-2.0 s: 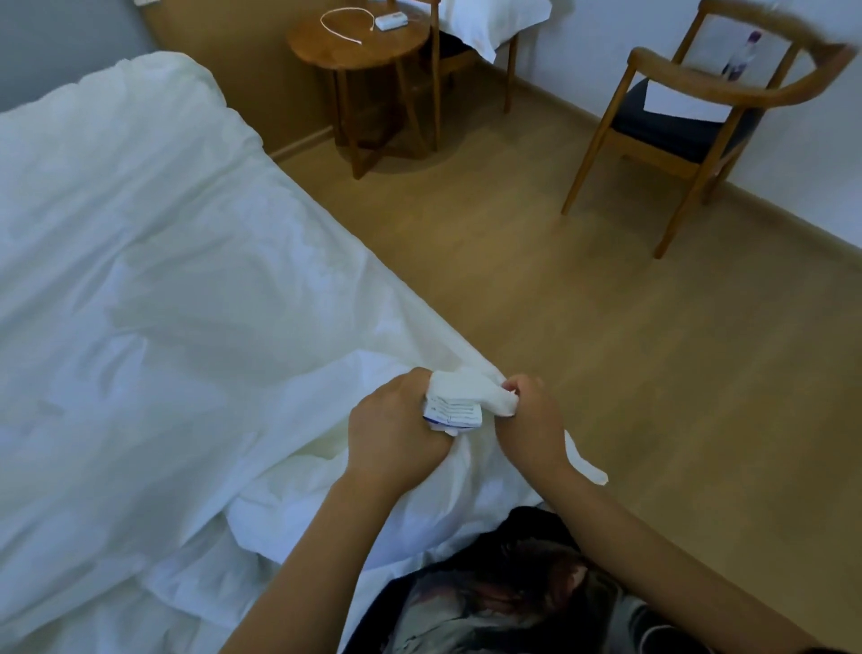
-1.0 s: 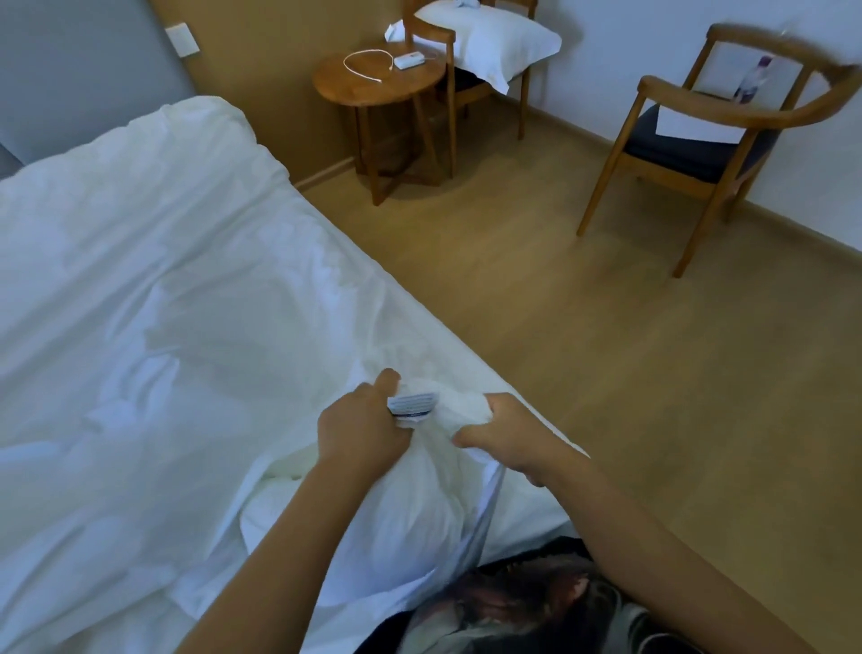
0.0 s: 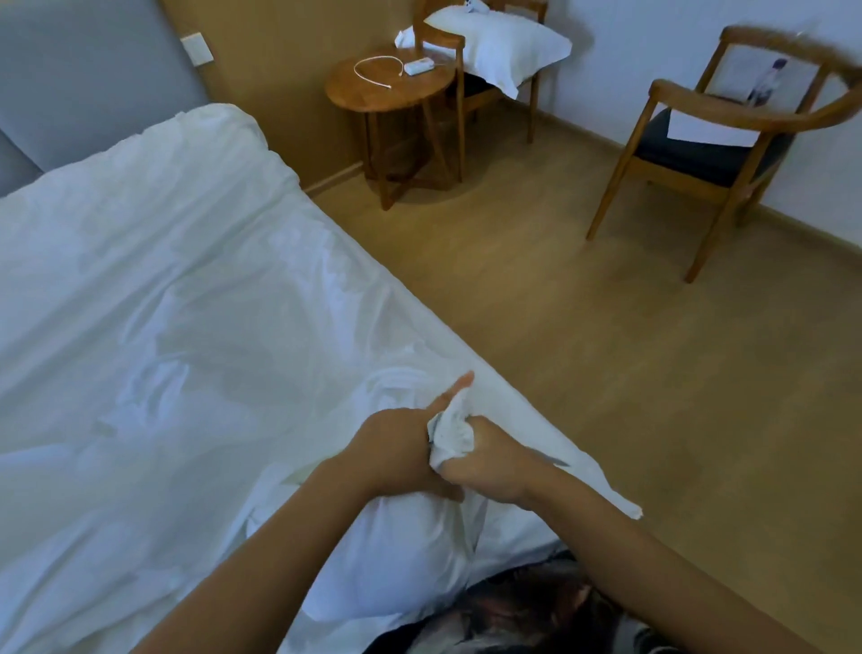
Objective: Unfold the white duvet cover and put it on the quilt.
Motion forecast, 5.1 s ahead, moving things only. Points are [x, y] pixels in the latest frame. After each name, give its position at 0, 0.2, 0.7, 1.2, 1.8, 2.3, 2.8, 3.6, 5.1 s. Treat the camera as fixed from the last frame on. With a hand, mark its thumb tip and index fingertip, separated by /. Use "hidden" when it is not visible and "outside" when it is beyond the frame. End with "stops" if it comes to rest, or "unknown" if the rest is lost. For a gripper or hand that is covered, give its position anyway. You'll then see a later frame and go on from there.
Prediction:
white duvet cover: [202, 351] [202, 347] [202, 351] [209, 341] [207, 337] [215, 332] [211, 330] [205, 336] [189, 332]
white quilt: [391, 553] [394, 542] [397, 544] [417, 554] [411, 527] [402, 523] [412, 530] [390, 500] [369, 486]
left hand: [461, 476]/[471, 372] [439, 423]/[423, 426] [459, 448]/[463, 369] [474, 452]/[447, 450] [431, 402]/[424, 397] [452, 390]/[430, 412] [455, 427]/[442, 432] [429, 380]/[434, 373] [403, 364]/[386, 372]
right hand: [429, 470]/[429, 468] [491, 416]/[494, 422] [451, 436]/[440, 432] [493, 406]/[496, 409] [476, 393]/[488, 379] [479, 430]/[483, 429] [497, 392]/[503, 387] [486, 395]/[484, 396] [465, 402]/[471, 390]

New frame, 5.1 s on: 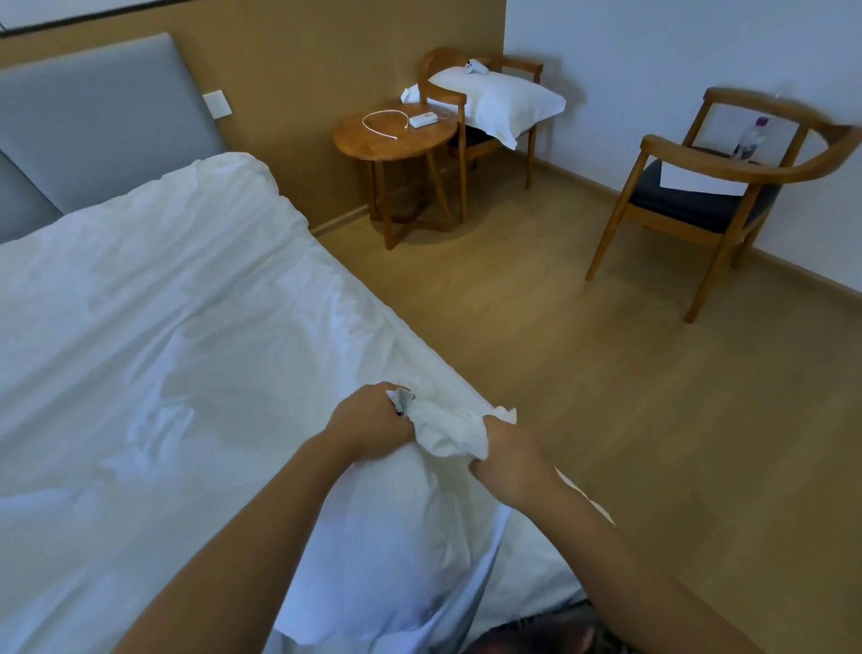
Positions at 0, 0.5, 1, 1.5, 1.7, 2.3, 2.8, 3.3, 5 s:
white duvet cover: [202, 384] [170, 384] [131, 414] [124, 421] [121, 430] [122, 444] [124, 437] [128, 436] [134, 431]
white quilt: [377, 546] [391, 584] [275, 618] [263, 647] outside outside [279, 649] [288, 653] [293, 645]
left hand: [412, 415]/[396, 424] [416, 476]/[384, 472] [373, 484]/[397, 476] [365, 515]/[362, 513] [363, 499]/[382, 518] [398, 562]/[406, 529] [399, 511]/[419, 520] [385, 515]/[413, 516] [423, 516]/[426, 516]
right hand: [475, 455]/[480, 442] [426, 422]/[436, 420] [386, 443]/[396, 421] [394, 491]/[383, 467] [377, 565]/[346, 523] [408, 521]/[405, 491] [426, 517]/[438, 527] [436, 524]/[463, 531] [475, 506]/[476, 517]

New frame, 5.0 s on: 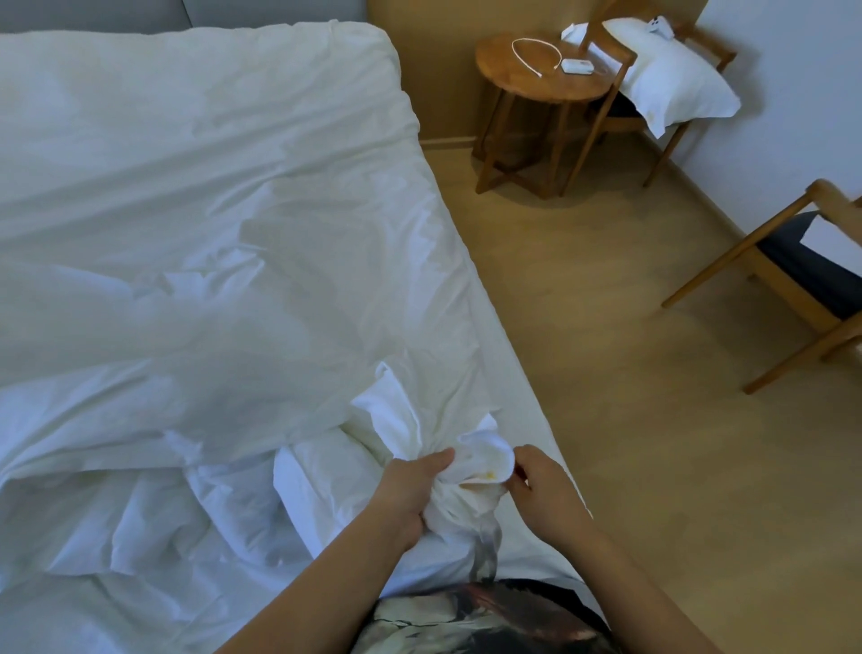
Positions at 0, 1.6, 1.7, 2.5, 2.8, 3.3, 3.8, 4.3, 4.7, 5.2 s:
white duvet cover: [229, 256] [562, 319] [567, 308] [577, 368] [529, 345] [549, 399] [524, 470] [516, 465] [474, 446] [434, 447]
white quilt: [303, 506] [616, 562] [608, 552] [576, 526] [582, 523] [503, 572] [543, 604] [536, 568] [465, 550] [442, 558]
left hand: [458, 453]/[456, 455] [680, 424]/[661, 432] [681, 443]/[648, 445] [606, 500]/[608, 505] [618, 470]/[591, 470] [594, 572]/[591, 614] [595, 612]/[610, 613] [594, 562]/[595, 561] [558, 552]/[571, 575] [515, 534]/[508, 586]
right hand: [504, 466]/[501, 476] [860, 420]/outside [836, 431]/[847, 418] [695, 464]/[647, 476] [641, 453]/[627, 453] [691, 545]/[687, 536] [606, 537]/[589, 529] [631, 533]/[591, 536] [627, 530]/[621, 532] [524, 552]/[537, 540]

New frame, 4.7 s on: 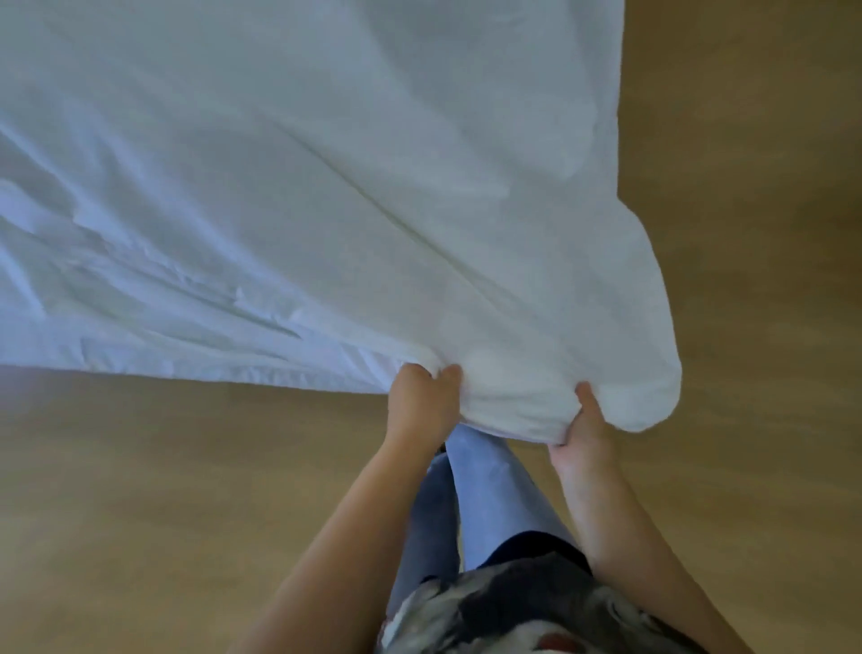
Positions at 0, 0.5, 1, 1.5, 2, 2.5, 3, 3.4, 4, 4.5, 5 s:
white duvet cover: [350, 169] [245, 130] [123, 66] outside outside outside outside outside outside outside outside
white quilt: [202, 290] [197, 292] [23, 214] [70, 180] outside [33, 337] outside outside hidden hidden hidden
left hand: [451, 361]/[449, 390] [392, 319]/[351, 367] [177, 219]/[173, 182] [168, 148]/[139, 45] [48, 337]/[73, 338] [48, 287]/[57, 281] [2, 308]/[27, 309] outside outside outside outside
right hand: [575, 377]/[571, 376] [400, 343]/[425, 337] [228, 234]/[211, 148] [232, 84]/[259, 52] [128, 319]/[147, 310] [7, 293]/outside [10, 285]/outside outside outside outside outside

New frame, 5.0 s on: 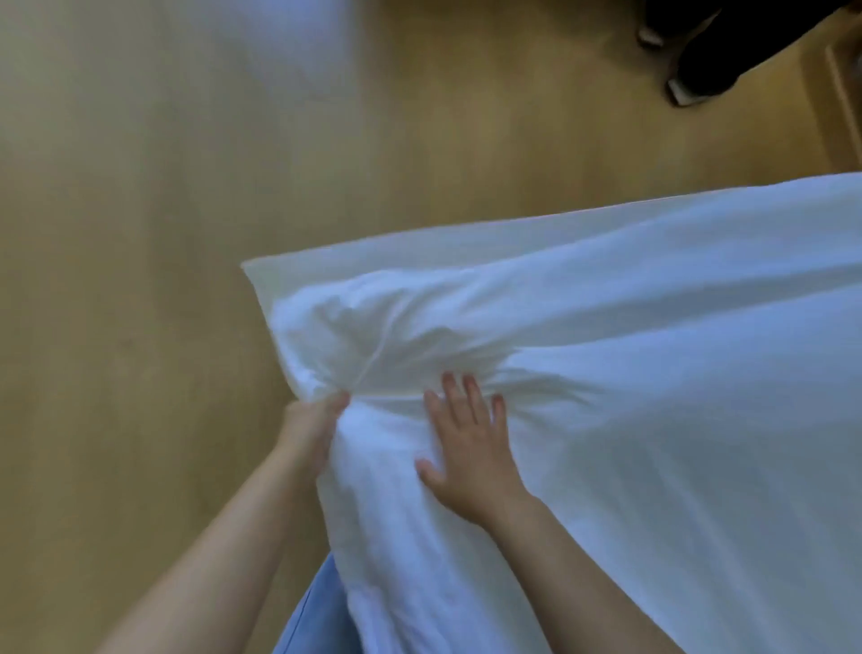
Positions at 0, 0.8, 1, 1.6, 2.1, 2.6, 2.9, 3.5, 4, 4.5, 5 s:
white duvet cover: [633, 418] [837, 455] outside outside outside outside outside outside [627, 295] [603, 272] [632, 287]
left hand: [350, 395]/[349, 393] [580, 339]/[555, 352] [624, 307]/[607, 330] [663, 352]/[631, 357] [723, 532]/[687, 518] [640, 431]/[569, 338] [698, 455]/[656, 396] [613, 118]/[624, 90] [454, 249]/[434, 253] [401, 240]/[395, 227] [420, 246]/[420, 244]
right hand: [413, 446]/[426, 375] [636, 409]/[646, 404] [668, 404]/[665, 415] [789, 587]/[760, 595] [816, 605]/[831, 652] [653, 495]/[648, 506] [731, 447]/[700, 472] [725, 153]/[681, 152] [453, 302]/[488, 259] [444, 282]/[475, 243] [492, 297]/[529, 289]

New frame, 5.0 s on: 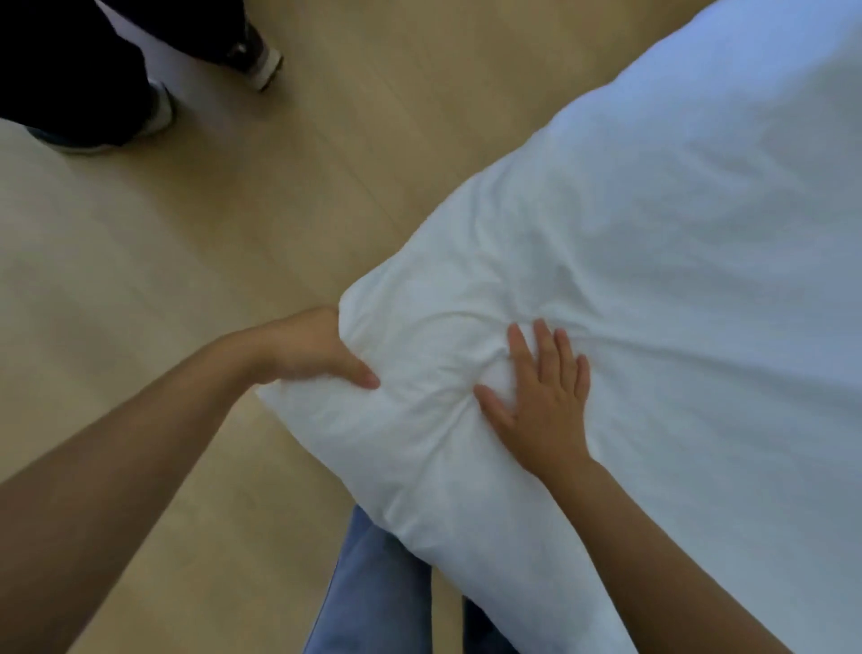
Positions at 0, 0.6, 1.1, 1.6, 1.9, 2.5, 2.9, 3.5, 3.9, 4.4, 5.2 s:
white duvet cover: [646, 351] [627, 366] [627, 366] outside outside outside outside outside outside outside outside
left hand: [372, 386]/[368, 344] [523, 435]/[538, 368] outside outside outside outside outside outside outside outside outside
right hand: [479, 382]/[512, 328] [568, 493]/[600, 439] outside outside outside outside outside outside outside outside outside

